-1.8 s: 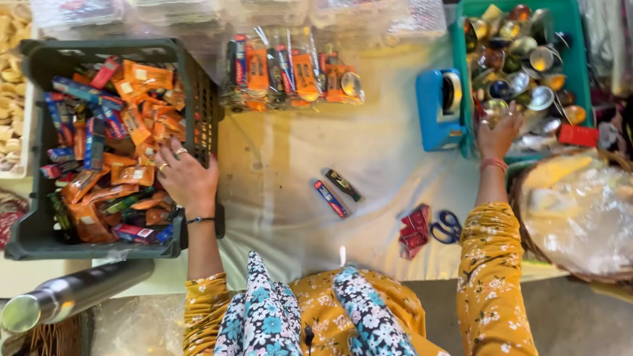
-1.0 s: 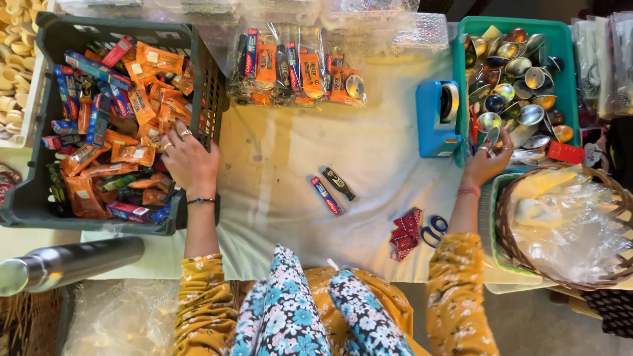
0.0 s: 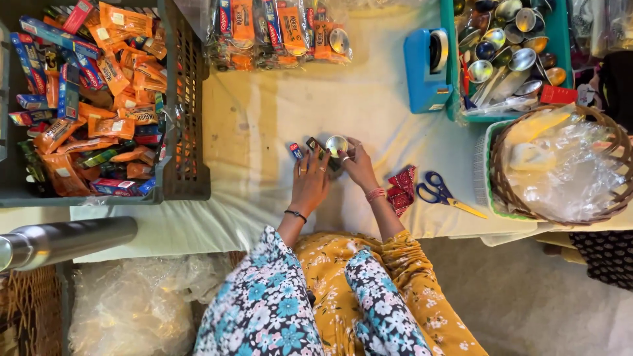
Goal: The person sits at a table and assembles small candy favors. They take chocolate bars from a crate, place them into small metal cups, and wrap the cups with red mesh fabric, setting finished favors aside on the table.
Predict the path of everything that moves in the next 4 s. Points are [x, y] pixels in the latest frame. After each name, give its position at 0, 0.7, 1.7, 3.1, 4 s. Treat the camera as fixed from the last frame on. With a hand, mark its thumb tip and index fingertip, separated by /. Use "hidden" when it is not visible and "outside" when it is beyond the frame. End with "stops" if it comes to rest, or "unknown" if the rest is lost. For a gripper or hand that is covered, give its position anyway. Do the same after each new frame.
small shiny metal cup: [337, 146] [343, 146] hidden [324, 154] hidden
red patterned cloth: [402, 191] [400, 172] [322, 142] [336, 139] [332, 146]
small red and blue box: [298, 153] [282, 167] stops
left hand: [326, 176]/[323, 149] [346, 160]/[345, 132] [309, 139]/[316, 132] [338, 155]/[321, 142] [335, 174]/[329, 150]
right hand: [340, 150]/[346, 141] [405, 165]/[409, 161] [327, 153]/[327, 142] [347, 146]/[347, 139] [340, 150]/[337, 145]

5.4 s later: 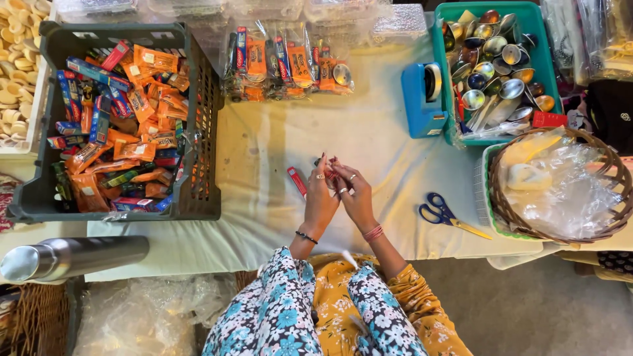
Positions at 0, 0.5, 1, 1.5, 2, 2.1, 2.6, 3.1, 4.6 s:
small shiny metal cup: hidden hidden hidden hidden hidden [316, 168] hidden hidden [326, 179]
red patterned cloth: [332, 174] [328, 173] [318, 168] [317, 173] [321, 182] [321, 176] [321, 175] [323, 185] [331, 181]
left hand: [341, 187]/[330, 157] [338, 186]/[314, 152] [329, 185]/[299, 151] [330, 188]/[300, 153] [336, 190]/[308, 154] [330, 188]/[302, 153] [328, 183]/[305, 150] [334, 191]/[310, 155] [330, 192]/[315, 163]
right hand: [340, 176]/[337, 167] [339, 180]/[333, 163] [326, 190]/[318, 177] [323, 187]/[317, 176] [330, 184]/[327, 170] [328, 189]/[324, 171] [328, 190]/[321, 176] [332, 181]/[326, 171] [338, 179]/[332, 171]

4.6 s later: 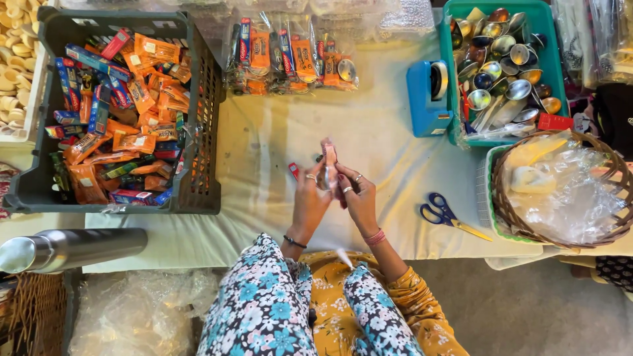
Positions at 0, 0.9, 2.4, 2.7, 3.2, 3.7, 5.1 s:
small shiny metal cup: [329, 176] hidden [331, 175] [339, 175] [323, 181] [312, 172] [329, 182]
red patterned cloth: [335, 178] [327, 190] [345, 188] [349, 189] [349, 175] [315, 191] [333, 178]
left hand: [334, 189]/[320, 160] [321, 170]/[337, 181] [329, 176]/[323, 165] [341, 187]/[335, 163] [317, 173]/[321, 178] [301, 168]/[321, 171] [326, 178]/[328, 179]
right hand: [342, 177]/[336, 168] [336, 185]/[333, 170] [349, 173]/[346, 173] [356, 174]/[353, 172] [359, 170]/[359, 164] [324, 201]/[318, 178] [344, 179]/[344, 168]

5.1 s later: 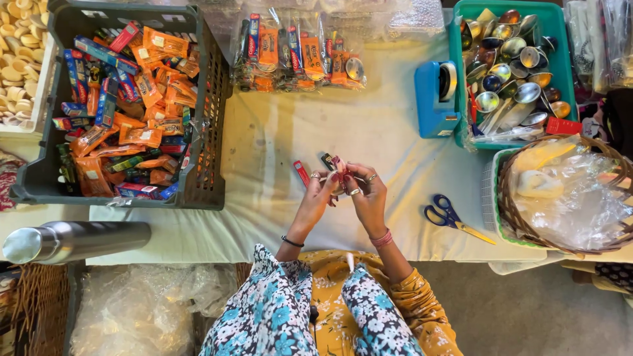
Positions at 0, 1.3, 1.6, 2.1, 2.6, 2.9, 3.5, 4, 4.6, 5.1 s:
small shiny metal cup: [334, 180] [320, 183] [320, 179] [332, 175] hidden hidden hidden hidden [334, 171] [334, 174]
red patterned cloth: [339, 176] [328, 179] [335, 176] [343, 178] [336, 174] [336, 177] [327, 171] [333, 165] [342, 183] [345, 179]
left hand: [332, 176]/[333, 176] [335, 187]/[331, 175] [336, 184]/[323, 168] [328, 180]/[327, 171] [331, 179]/[336, 166] [331, 175]/[331, 167] [318, 174]/[331, 167] [325, 177]/[335, 171] [341, 179]/[329, 159] [340, 183]/[327, 161]
right hand: [350, 178]/[350, 166] [339, 183]/[338, 174] [347, 181]/[346, 172] [352, 179]/[348, 171] [345, 183]/[343, 169] [343, 183]/[342, 170] [335, 189]/[332, 173] [343, 184]/[339, 170] [352, 176]/[343, 173] [352, 176]/[346, 172]

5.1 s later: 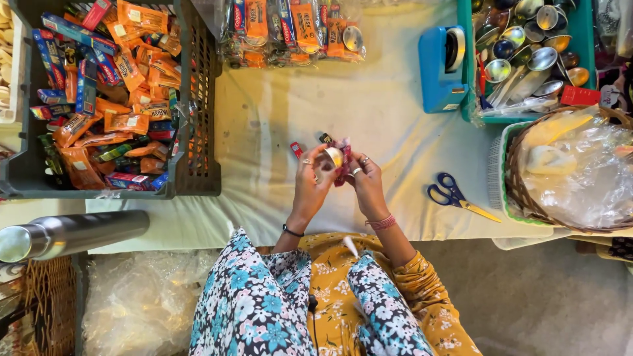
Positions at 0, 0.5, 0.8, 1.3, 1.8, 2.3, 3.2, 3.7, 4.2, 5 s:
small shiny metal cup: [331, 158] [264, 165] stops
red patterned cloth: [344, 163] [348, 158] [350, 159] [326, 156] [341, 157] [376, 160] [353, 168] [364, 184] [388, 168] [381, 171]
small red and blue box: [297, 150] [297, 150] [304, 160] [322, 146] [348, 163] [363, 181] [346, 163] [362, 169] [365, 196] [364, 192]
left hand: [338, 168]/[324, 145] [302, 170]/[281, 154] [314, 172]/[300, 162] [329, 163]/[319, 140] [350, 187]/[338, 156] [353, 186]/[347, 178] [347, 182]/[339, 176] [350, 181]/[355, 200] [350, 202]/[353, 217] [358, 207]/[348, 213]
right hand: [351, 160]/[344, 156] [362, 155]/[357, 150] [361, 158]/[358, 152] [337, 169]/[331, 158] [359, 155]/[351, 150] [384, 153]/[366, 159] [356, 162]/[339, 162] [380, 158]/[357, 168] [391, 158]/[385, 161] [383, 159]/[373, 165]

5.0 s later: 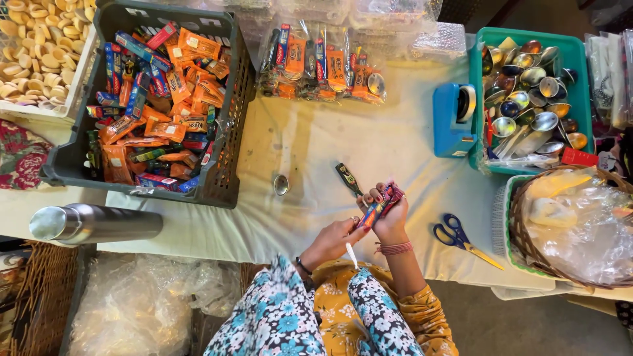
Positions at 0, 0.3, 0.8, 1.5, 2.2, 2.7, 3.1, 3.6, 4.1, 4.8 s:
red patterned cloth: [391, 197] [361, 206] [395, 191] [389, 198] [356, 203] [368, 196] [386, 199] [384, 195] [342, 192] [351, 196]
small red and blue box: [375, 212] [366, 177] [378, 206] [381, 207] [351, 176] [367, 221] [314, 179] [301, 182] stops
small dark green and black packet: [348, 179] [348, 179] [348, 179] [348, 179] [348, 179] [348, 179] [348, 179] [357, 190] [357, 179] [328, 197]
left hand: [365, 229]/[355, 234] [356, 202]/[359, 219] [361, 216]/[363, 230] [369, 221]/[364, 238] [355, 199]/[344, 208] [368, 221]/[373, 209] [321, 193]/[309, 186] [344, 187]/[347, 182] [349, 191]/[355, 184] [341, 205]/[335, 186]
right hand: [393, 186]/[384, 191] [372, 186]/[356, 186] [404, 177]/[386, 185] [403, 184]/[385, 191] [367, 189]/[347, 190] [370, 192]/[359, 193] [397, 184]/[385, 191] [403, 194]/[389, 181] [349, 202]/[344, 181] [358, 196]/[350, 180]

